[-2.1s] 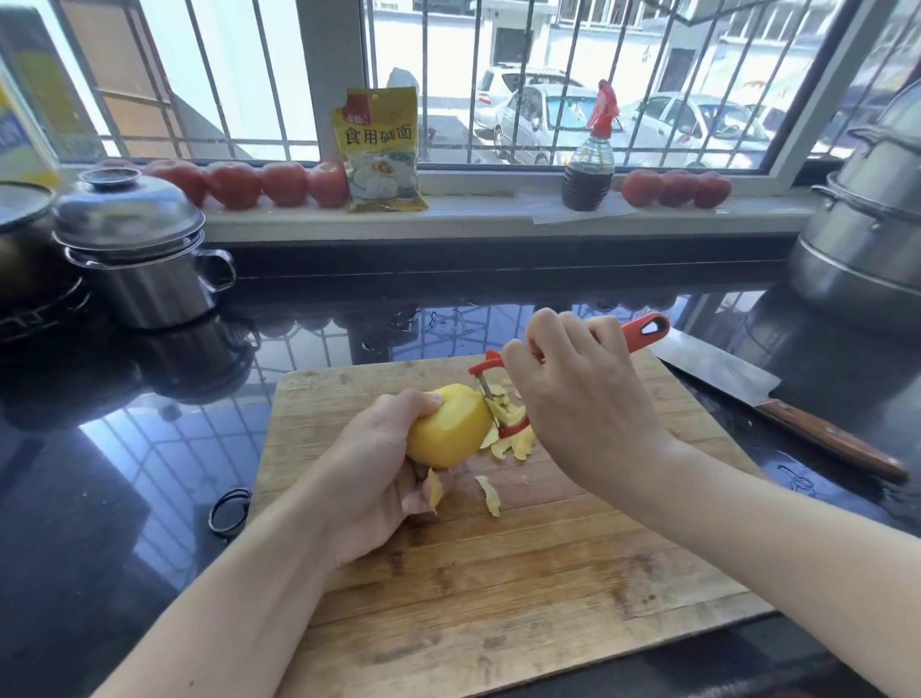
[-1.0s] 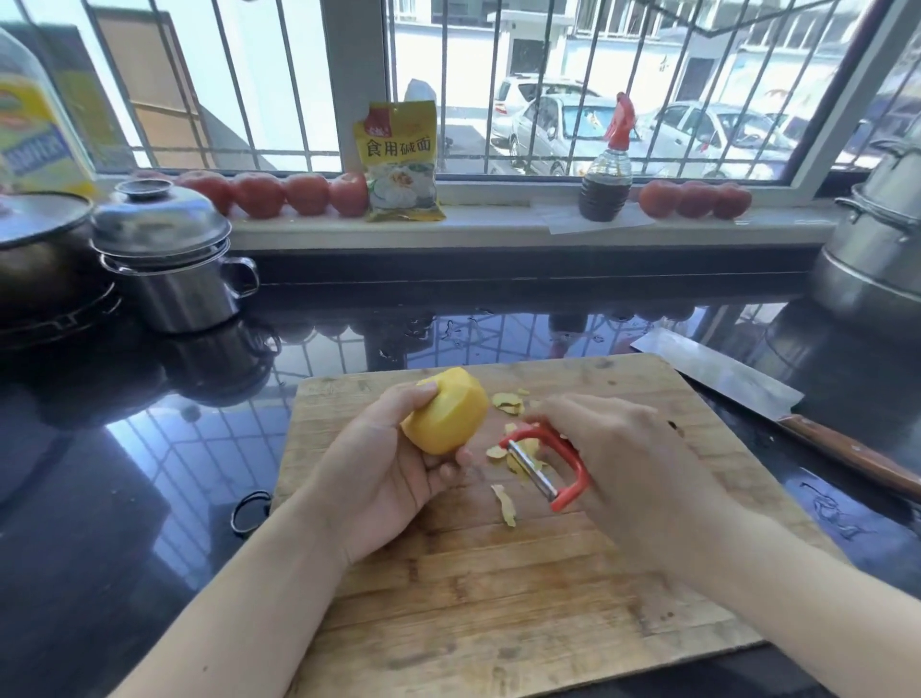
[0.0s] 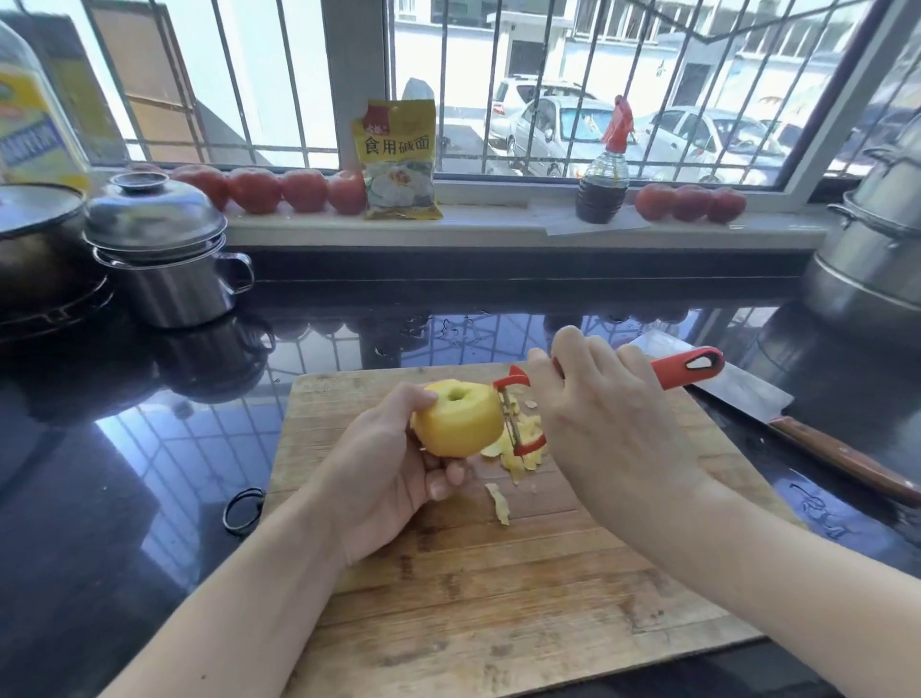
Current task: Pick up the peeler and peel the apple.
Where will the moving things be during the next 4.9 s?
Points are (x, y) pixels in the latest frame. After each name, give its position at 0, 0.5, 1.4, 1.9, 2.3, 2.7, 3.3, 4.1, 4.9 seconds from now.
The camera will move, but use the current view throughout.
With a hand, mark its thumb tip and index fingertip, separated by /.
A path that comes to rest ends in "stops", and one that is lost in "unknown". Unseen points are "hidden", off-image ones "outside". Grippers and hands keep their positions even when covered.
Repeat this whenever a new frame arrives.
yellow apple: (459, 417) (453, 422) (451, 417) (449, 425) (460, 435) (462, 437) (467, 451) (456, 446) (460, 442)
red peeler: (538, 400) (501, 424) (574, 398) (520, 407) (533, 397) (572, 389) (526, 409) (504, 433) (574, 386)
left hand: (438, 396)/(469, 404) (454, 394)/(487, 419) (456, 397)/(469, 389) (460, 397)/(476, 404) (468, 416)/(474, 409) (470, 421)/(480, 421) (466, 422)/(472, 421) (453, 407)/(494, 433) (452, 403)/(475, 426)
right hand: (601, 405)/(570, 376) (557, 406)/(523, 371) (599, 398)/(576, 388) (562, 375)/(533, 381) (567, 370)/(542, 366) (625, 381)/(591, 383) (565, 369)/(543, 374) (559, 395)/(525, 399) (605, 380)/(588, 376)

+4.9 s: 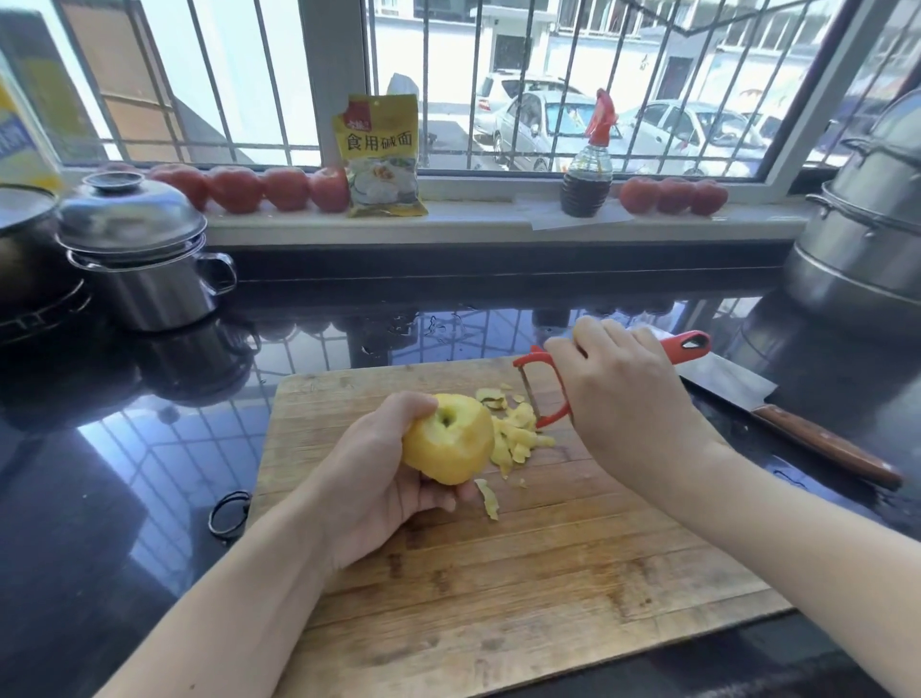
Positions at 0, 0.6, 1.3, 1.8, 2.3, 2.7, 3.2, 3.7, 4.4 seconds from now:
red peeler: (561, 380) (564, 404) (558, 376) (528, 407) (523, 406) (548, 372) (524, 421) (534, 422) (574, 386)
left hand: (439, 400)/(464, 422) (447, 407)/(456, 403) (455, 424)/(483, 411) (459, 403)/(436, 414) (454, 410)/(436, 423) (462, 413)/(459, 424) (452, 410)/(462, 407) (450, 408)/(464, 409) (452, 403)/(469, 401)
right hand: (592, 373)/(575, 369) (579, 386)/(566, 387) (592, 360)/(563, 357) (565, 371)/(535, 362) (565, 366)/(533, 363) (584, 355)/(559, 356) (464, 433)/(494, 417) (561, 402)/(540, 403) (598, 377)/(582, 376)

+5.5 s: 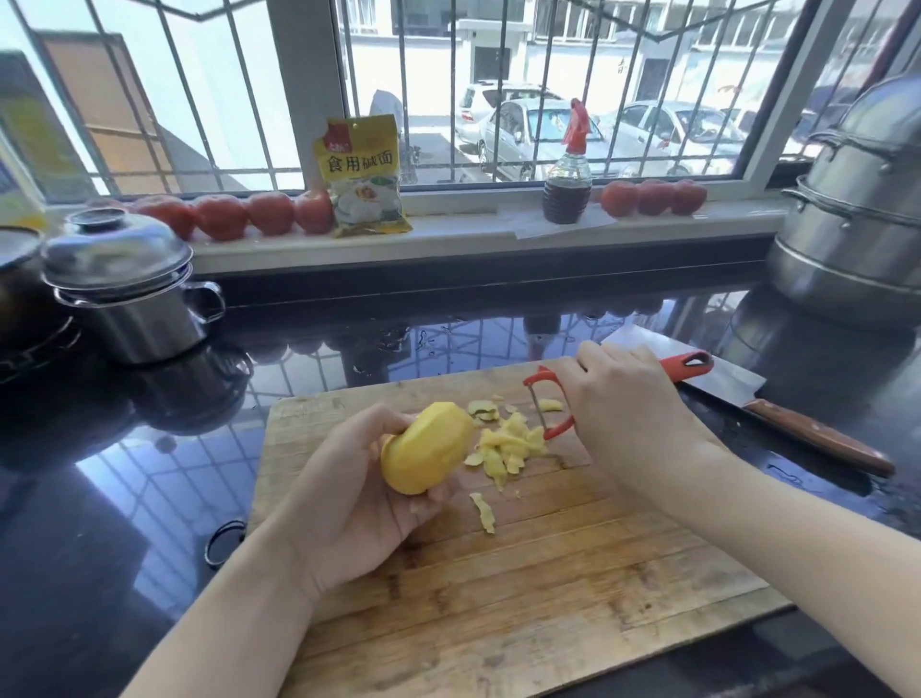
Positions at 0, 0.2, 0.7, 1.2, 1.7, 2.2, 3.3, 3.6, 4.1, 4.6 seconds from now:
red peeler: (566, 396) (566, 404) (462, 432) (462, 437) (505, 398) (557, 399) (561, 386) (545, 397) (560, 396) (460, 433)
left hand: (428, 426)/(465, 424) (422, 426)/(465, 427) (428, 418)/(469, 425) (414, 402)/(442, 408) (423, 414)/(439, 422) (430, 415)/(454, 413) (425, 404)/(453, 415) (422, 414)/(443, 409) (409, 404)/(426, 400) (405, 404)/(440, 410)
right hand: (588, 399)/(573, 389) (589, 406)/(569, 387) (509, 406)/(472, 381) (520, 397)/(497, 409) (554, 371)/(532, 384) (590, 404)/(568, 390) (587, 388)/(575, 386) (567, 397)/(552, 391) (582, 403)/(558, 385) (518, 396)/(492, 409)

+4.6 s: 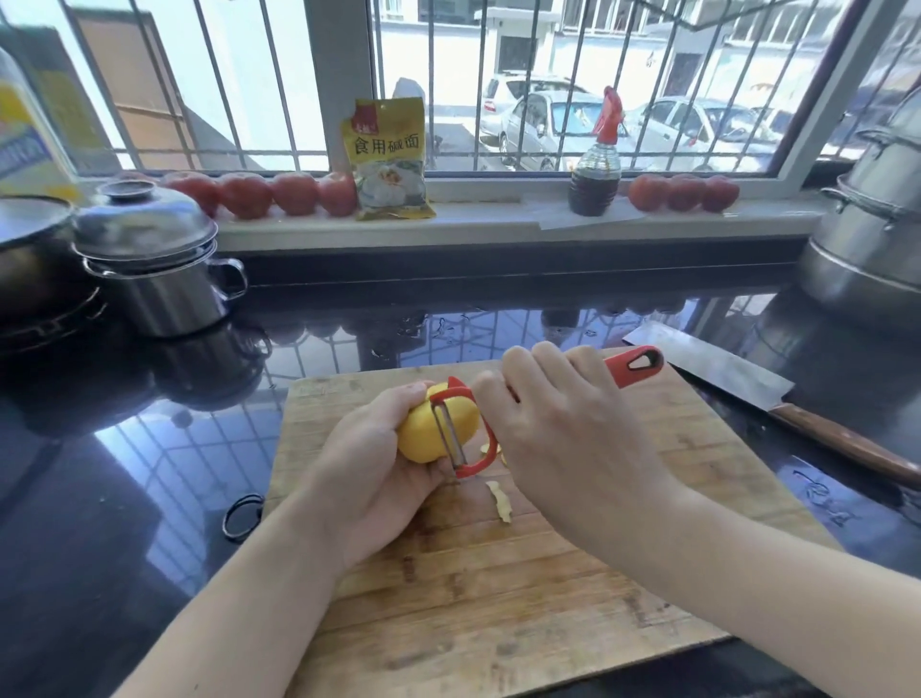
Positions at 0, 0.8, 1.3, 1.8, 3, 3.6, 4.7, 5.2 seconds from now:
yellow apple: (433, 426) (438, 425) (447, 406) (452, 396) (435, 397) (444, 437) (450, 435) (453, 419)
red peeler: (482, 419) (583, 383) (586, 396) (570, 374) (495, 386) (535, 422) (516, 410) (587, 419)
left hand: (425, 388)/(459, 396) (441, 394)/(459, 394) (458, 398)/(485, 389) (473, 414)/(460, 392) (452, 417)/(436, 387) (471, 453)/(447, 405) (488, 460)/(485, 406) (470, 428)/(459, 397)
right hand: (545, 383)/(514, 397) (620, 378)/(605, 378) (623, 396)/(592, 377) (570, 377)/(579, 378) (507, 396)/(504, 377) (555, 440)/(537, 396) (542, 419)/(523, 393) (601, 435)/(589, 410)

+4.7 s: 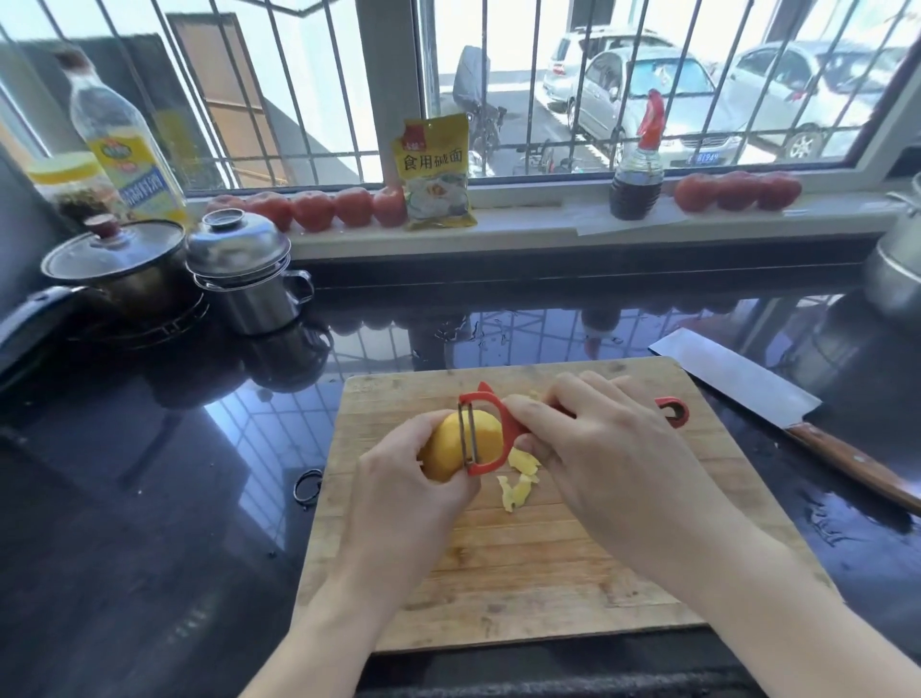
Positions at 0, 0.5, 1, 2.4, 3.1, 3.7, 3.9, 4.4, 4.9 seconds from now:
yellow apple: (455, 443) (459, 429) (469, 456) (479, 454) (464, 461) (472, 462) (472, 462) (476, 463) (482, 465)
red peeler: (508, 427) (587, 430) (533, 429) (567, 422) (597, 442) (599, 419) (573, 425) (550, 436) (612, 417)
left hand: (485, 464)/(483, 422) (472, 438)/(467, 412) (472, 461)/(476, 433) (488, 474)/(474, 433) (481, 477)/(462, 428) (490, 482)/(467, 436) (488, 483)/(467, 440) (494, 489)/(474, 448) (490, 468)/(467, 433)
right hand: (527, 437)/(515, 414) (598, 446)/(590, 422) (547, 437)/(524, 414) (581, 429)/(559, 400) (601, 438)/(582, 425) (623, 445)/(609, 426) (584, 437)/(570, 418) (562, 435)/(534, 414) (621, 432)/(615, 420)

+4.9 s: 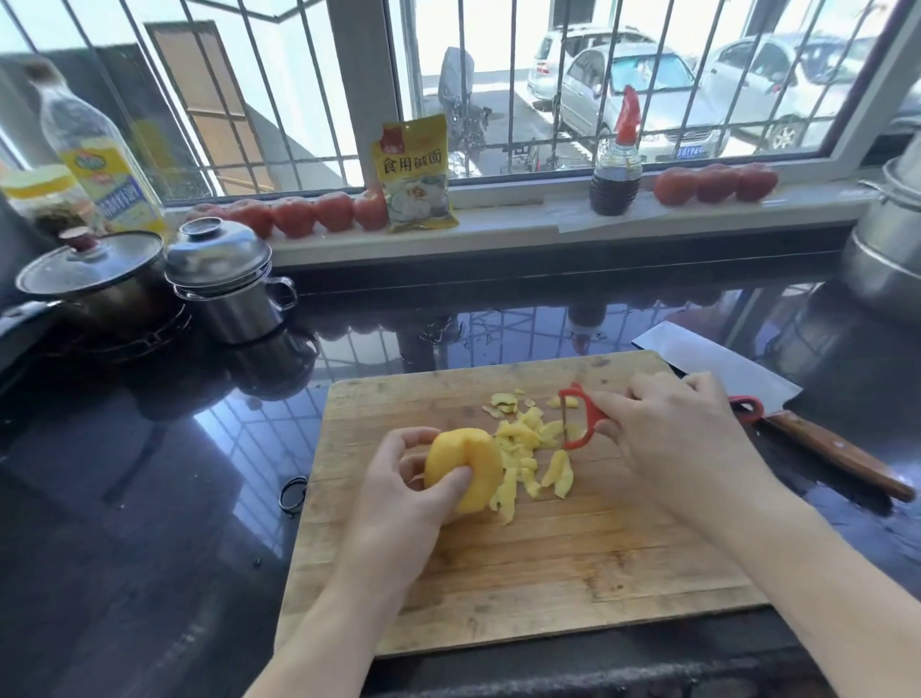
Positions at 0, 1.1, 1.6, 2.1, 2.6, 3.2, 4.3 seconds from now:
yellow apple: (463, 466) (439, 451) (459, 470) (455, 472) (451, 457) (446, 460) (450, 469)
red peeler: (593, 413) (578, 438) (540, 430) (516, 452) (568, 430) (514, 444) (605, 441)
left hand: (472, 469)/(447, 435) (447, 465)/(429, 430) (476, 477)/(458, 440) (481, 488)/(467, 445) (470, 482)/(450, 438) (467, 483)/(450, 437) (463, 474)/(438, 457)
right hand: (602, 428)/(596, 416) (582, 435)/(569, 421) (557, 434)/(539, 406) (532, 452)/(510, 426) (582, 438)/(566, 412) (531, 450)/(511, 416) (628, 436)/(598, 429)

